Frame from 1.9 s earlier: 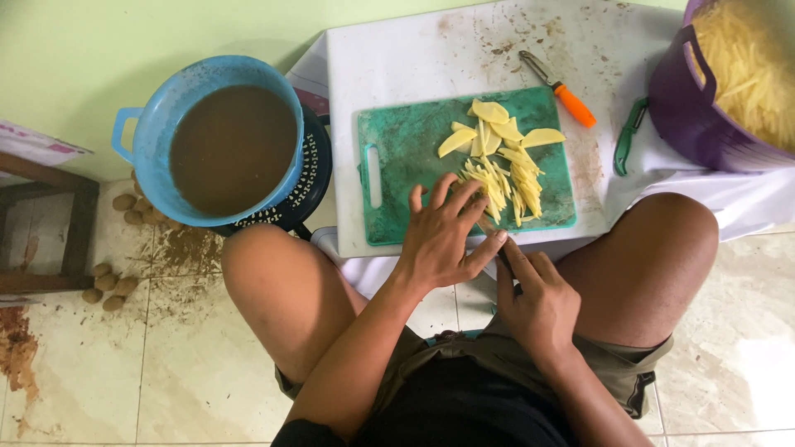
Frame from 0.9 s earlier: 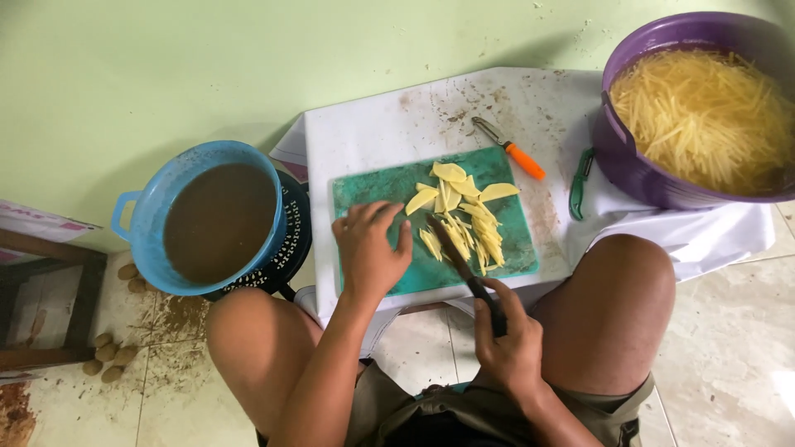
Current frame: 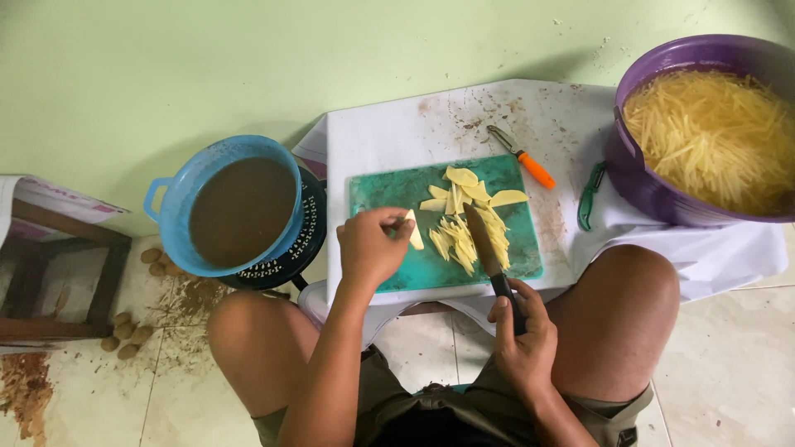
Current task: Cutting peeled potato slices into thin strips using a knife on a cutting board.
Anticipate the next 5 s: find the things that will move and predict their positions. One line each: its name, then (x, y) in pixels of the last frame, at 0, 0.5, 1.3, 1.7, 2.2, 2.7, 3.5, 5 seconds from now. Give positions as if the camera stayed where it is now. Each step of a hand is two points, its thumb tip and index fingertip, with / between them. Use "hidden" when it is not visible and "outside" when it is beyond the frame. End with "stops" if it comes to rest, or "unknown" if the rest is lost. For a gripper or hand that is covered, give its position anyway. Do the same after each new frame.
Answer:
black-handled kitchen knife: (492, 264) (446, 273) (429, 273) stops
peeled potato slice: (414, 231) (409, 247) (410, 254) stops
left hand: (408, 227)/(405, 219) (400, 252)/(403, 247) (396, 256)/(402, 254) (395, 255)/(403, 246) (393, 253)/(401, 247) (391, 254)/(400, 246) (393, 256)/(401, 252) (392, 255)/(398, 257)
right hand: (502, 303)/(508, 282) (462, 310)/(466, 279) (443, 306)/(440, 277) (444, 308)/(436, 277) (441, 309)/(430, 277) (441, 310)/(431, 278) stops

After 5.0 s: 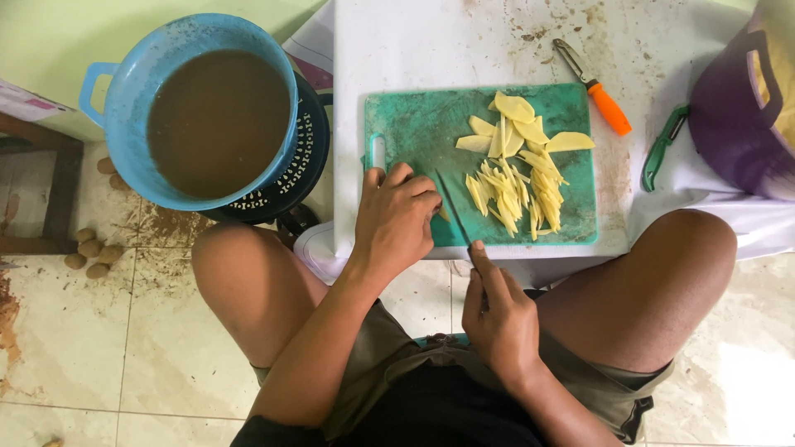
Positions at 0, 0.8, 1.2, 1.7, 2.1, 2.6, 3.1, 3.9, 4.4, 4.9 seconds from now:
black-handled kitchen knife: (466, 236) (469, 231) (457, 235) (470, 230) (457, 234) (463, 225) (460, 232) (468, 228) (489, 223) (485, 228)
peeled potato slice: (442, 212) (443, 210) (442, 211) (443, 209) (441, 209) (439, 208) (439, 201) (437, 203) (472, 195) (483, 195)
left hand: (423, 208)/(430, 212) (423, 206)/(432, 209) (420, 206)/(430, 207) (426, 207)/(434, 209) (424, 207)/(434, 206) (425, 206)/(432, 207) (428, 206)/(431, 208) (426, 200)/(430, 202) (455, 217)/(468, 197) (467, 236)/(478, 198)
right hand: (479, 276)/(477, 245) (480, 272)/(482, 240) (473, 279)/(471, 246) (481, 266)/(477, 234) (473, 273)/(468, 239) (472, 261)/(469, 230) (477, 269)/(469, 236) (481, 267)/(476, 238) (502, 256)/(489, 236) (504, 260)/(483, 239)

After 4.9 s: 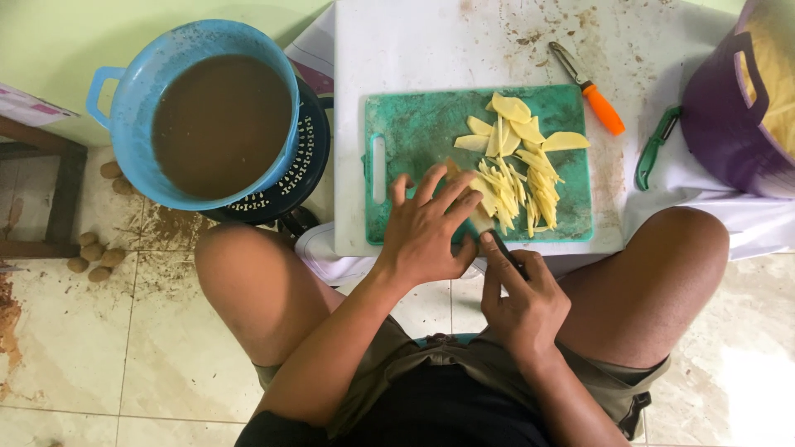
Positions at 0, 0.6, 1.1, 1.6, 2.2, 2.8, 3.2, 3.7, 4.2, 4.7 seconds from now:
black-handled kitchen knife: (484, 225) (576, 211) (574, 213) (506, 240) (489, 232) (471, 234) (460, 234) (454, 234) (473, 231) (455, 231)
peeled potato slice: (511, 109) (511, 109) (519, 110) (461, 140) (451, 209) (444, 203) (442, 207) stops
left hand: (466, 232)/(477, 195) (468, 141)/(483, 126) (489, 105)/(492, 119) (448, 134)/(448, 137) (436, 207)/(448, 198) (441, 217)/(436, 204) (436, 218)/(437, 203) (425, 209)/(436, 205) (421, 208)/(431, 212) (425, 207)/(437, 205)
right hand: (503, 256)/(482, 235) (568, 253)/(584, 226) (567, 254)/(582, 227) (514, 276)/(520, 245) (501, 273)/(504, 237) (486, 280)/(484, 241) (474, 286)/(473, 244) (471, 289)/(468, 247) (486, 281)/(484, 245) (474, 287)/(468, 246)

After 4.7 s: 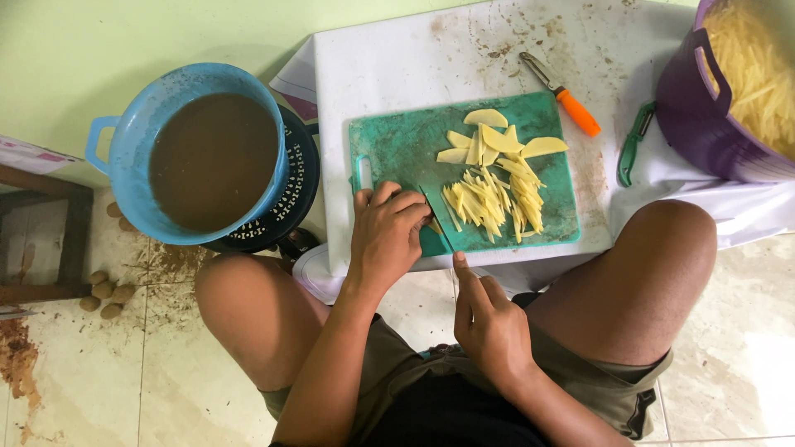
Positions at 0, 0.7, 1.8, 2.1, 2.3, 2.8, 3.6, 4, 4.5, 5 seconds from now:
black-handled kitchen knife: (447, 241) (451, 240) (445, 244) (448, 238) (453, 239) (442, 243) (444, 245) (462, 240) (547, 218) (560, 219)
left hand: (416, 220)/(427, 217) (416, 222)/(426, 221) (410, 224)/(426, 218) (410, 225)/(425, 224) (411, 224)/(424, 226) (407, 222)/(419, 218) (403, 220)/(413, 219) (394, 219)/(402, 222) (447, 176)/(457, 167) (476, 144)/(493, 142)
right hand: (471, 294)/(460, 254) (474, 290)/(464, 253) (469, 294)/(455, 256) (466, 284)/(459, 246) (472, 284)/(464, 249) (464, 288)/(455, 252) (467, 289)/(456, 255) (485, 285)/(473, 251) (554, 257)/(564, 224) (565, 260)/(578, 228)

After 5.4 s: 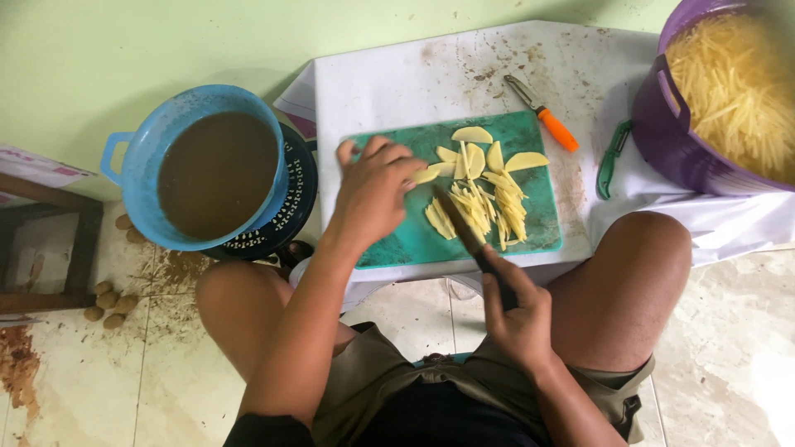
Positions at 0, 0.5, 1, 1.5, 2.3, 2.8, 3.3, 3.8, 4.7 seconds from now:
black-handled kitchen knife: (472, 245) (450, 246) (436, 250) (434, 252) (434, 252) (432, 255) (430, 253) (432, 254) (440, 248)
peeled potato slice: (424, 175) (419, 240) (417, 237) (417, 242) stops
left hand: (411, 186)/(422, 175) (397, 243)/(426, 235) (402, 241)/(411, 236) (401, 239)/(411, 234) (399, 240)/(411, 236) (399, 240)/(411, 237) stops
right hand: (487, 279)/(482, 250) (472, 285)/(462, 254) (466, 294)/(448, 260) (463, 294)/(447, 260) (464, 291)/(448, 260) (462, 294)/(445, 265) (459, 290)/(438, 260) (460, 289)/(441, 263) (468, 284)/(446, 258)

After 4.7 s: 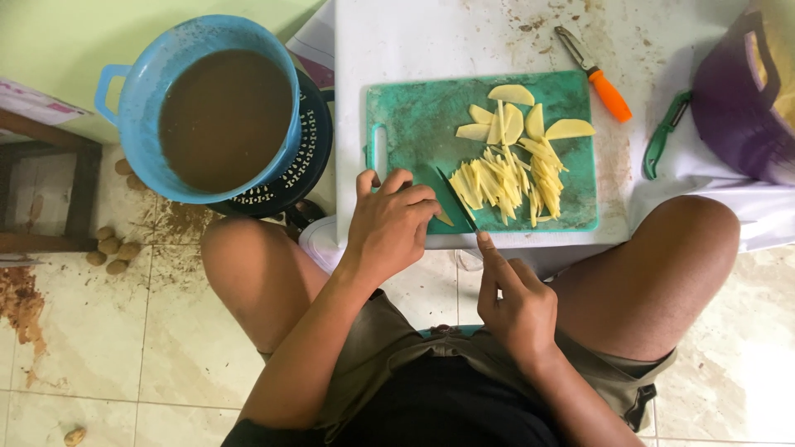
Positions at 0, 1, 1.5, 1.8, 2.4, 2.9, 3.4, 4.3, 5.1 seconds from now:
black-handled kitchen knife: (471, 222) (458, 227) (456, 230) (454, 230) (465, 227) (454, 233) (467, 227) (453, 231) (513, 216)
peeled potato slice: (442, 216) (444, 216) (442, 215) (441, 216) (441, 217) (449, 207) (458, 197) stops
left hand: (421, 211)/(435, 214) (420, 212)/(435, 212) (421, 212)/(436, 211) (420, 213)/(437, 210) (418, 213)/(436, 214) (421, 212)/(437, 213) (422, 213)/(436, 216) (422, 218)/(434, 214) (447, 221)/(450, 207)
right hand: (498, 263)/(478, 233) (485, 266)/(466, 236) (481, 266)/(464, 236) (479, 268)/(460, 237) (490, 263)/(474, 232) (480, 271)/(461, 242) (492, 265)/(476, 236) (478, 267)/(459, 239) (521, 247)/(526, 219)

